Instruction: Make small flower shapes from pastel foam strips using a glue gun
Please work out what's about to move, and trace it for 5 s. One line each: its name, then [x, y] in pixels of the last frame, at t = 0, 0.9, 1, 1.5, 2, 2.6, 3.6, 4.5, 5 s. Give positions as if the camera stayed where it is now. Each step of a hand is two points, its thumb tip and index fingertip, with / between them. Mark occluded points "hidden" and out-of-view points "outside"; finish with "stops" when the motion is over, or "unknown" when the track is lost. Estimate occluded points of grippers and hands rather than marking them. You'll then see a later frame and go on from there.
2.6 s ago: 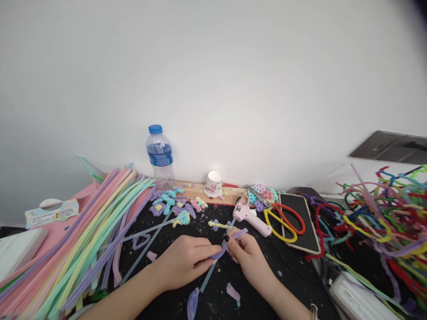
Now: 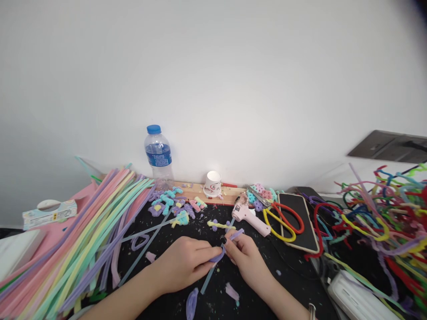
short purple pipe cleaner: [225, 248] [226, 240] [226, 240] [226, 239] [226, 240] [223, 246] [221, 250] [208, 227] [208, 226]
left hand: [213, 261]/[223, 254] [210, 249]/[215, 246] [211, 250]/[214, 248] [212, 250]/[213, 248] [212, 252]/[213, 255] [212, 253]/[217, 250] [213, 255]/[213, 256] [202, 233]/[205, 234] [203, 233]/[204, 234]
right hand: [223, 237]/[229, 252] [225, 232]/[228, 243] [225, 233]/[228, 243] [227, 231]/[230, 241] [226, 232]/[229, 243] [220, 240]/[225, 253] [219, 244]/[222, 257] [219, 257]/[207, 256] [221, 258]/[217, 268]

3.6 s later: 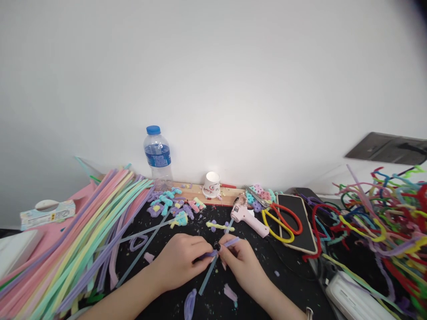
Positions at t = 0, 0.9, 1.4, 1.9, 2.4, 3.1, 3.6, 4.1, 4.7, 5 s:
short purple pipe cleaner: [219, 250] [207, 227] [207, 226] [207, 226] [207, 227] [221, 243] stops
left hand: [211, 256]/[211, 256] [201, 233]/[203, 234] [201, 233]/[203, 234] [202, 233]/[203, 235] [201, 233]/[203, 235] [209, 252]/[212, 250] [212, 258]/[214, 259] [211, 258]/[207, 261] [212, 258]/[205, 262] [211, 256]/[203, 261]
right hand: [217, 244]/[220, 257] [217, 257]/[206, 256] [219, 258]/[216, 269] [222, 253]/[215, 258] [217, 259]/[215, 273] [228, 231]/[231, 245] [228, 229]/[229, 239] stops

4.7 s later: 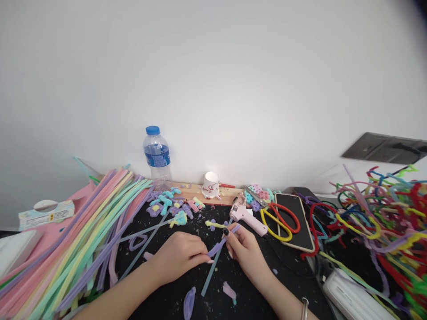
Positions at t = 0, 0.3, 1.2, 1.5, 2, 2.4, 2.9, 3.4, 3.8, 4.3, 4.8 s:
short purple pipe cleaner: [222, 242] [222, 241] [221, 239] [218, 239] [218, 237] [218, 233] stops
left hand: [211, 257]/[204, 261] [210, 255]/[202, 260] [207, 245]/[207, 246] [202, 231]/[204, 237] [207, 249]/[209, 240] [204, 243]/[208, 241] [203, 240]/[209, 240] [203, 243]/[212, 237] [204, 243]/[212, 241] stops
right hand: [226, 230]/[227, 239] [225, 230]/[227, 239] [226, 232]/[225, 237] [225, 232]/[224, 235] [223, 229]/[224, 235] [227, 223]/[226, 231] [229, 227]/[226, 226] [226, 230]/[222, 231] [225, 231]/[222, 230] [229, 228]/[228, 228] [228, 228]/[225, 231]

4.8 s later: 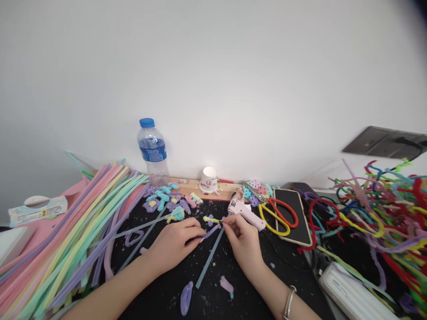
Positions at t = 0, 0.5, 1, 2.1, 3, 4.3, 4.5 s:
short purple pipe cleaner: [214, 228] [213, 228] [213, 230] [211, 230] [210, 231] [205, 225] [204, 226]
left hand: [201, 237]/[207, 237] [201, 237]/[207, 237] [201, 237]/[207, 237] [200, 237]/[207, 238] [198, 239]/[204, 236] [201, 221]/[201, 225] [202, 220]/[201, 226]
right hand: [226, 223]/[223, 226] [224, 224]/[220, 226] [223, 227]/[218, 227] [221, 229]/[216, 231] [225, 226]/[220, 227] [220, 236]/[217, 236] [219, 239]/[215, 240]

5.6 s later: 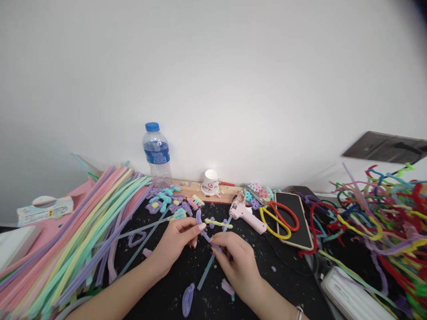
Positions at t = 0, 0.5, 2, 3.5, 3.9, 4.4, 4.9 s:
short purple pipe cleaner: [206, 236] [208, 235] [205, 234] [211, 245] [213, 244] [214, 251] [215, 251]
left hand: [206, 225]/[198, 239] [206, 226]/[200, 241] [204, 224]/[205, 222] [212, 238]/[216, 251] [213, 246]/[211, 266] [216, 256]/[221, 227] [216, 253]/[221, 232]
right hand: [215, 248]/[210, 246] [221, 239]/[216, 241] [219, 248]/[209, 244] [219, 244]/[218, 252] [221, 243]/[219, 251] [221, 243]/[221, 252] [220, 240]/[224, 255]

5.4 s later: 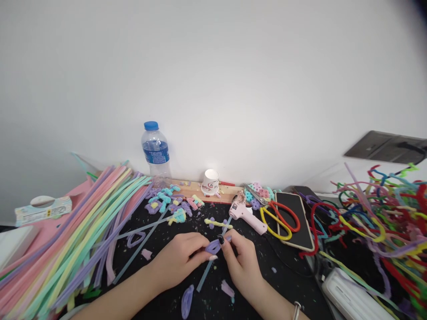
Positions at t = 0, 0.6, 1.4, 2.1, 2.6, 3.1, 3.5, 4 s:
short purple pipe cleaner: [213, 247] [214, 243] [210, 235] [213, 243] [214, 241] [217, 239] [214, 242] [213, 234]
left hand: [213, 253]/[209, 258] [209, 246]/[201, 263] [204, 237]/[202, 256] [211, 247]/[201, 266] [212, 248]/[200, 266] [213, 255]/[208, 258] [212, 249]/[202, 271] [212, 241]/[209, 258]
right hand: [222, 239]/[223, 251] [222, 238]/[223, 253] [223, 239]/[214, 239] [224, 240]/[218, 242] [224, 236]/[221, 236] [223, 229]/[222, 231] [219, 234]/[216, 236] [226, 232]/[224, 247]

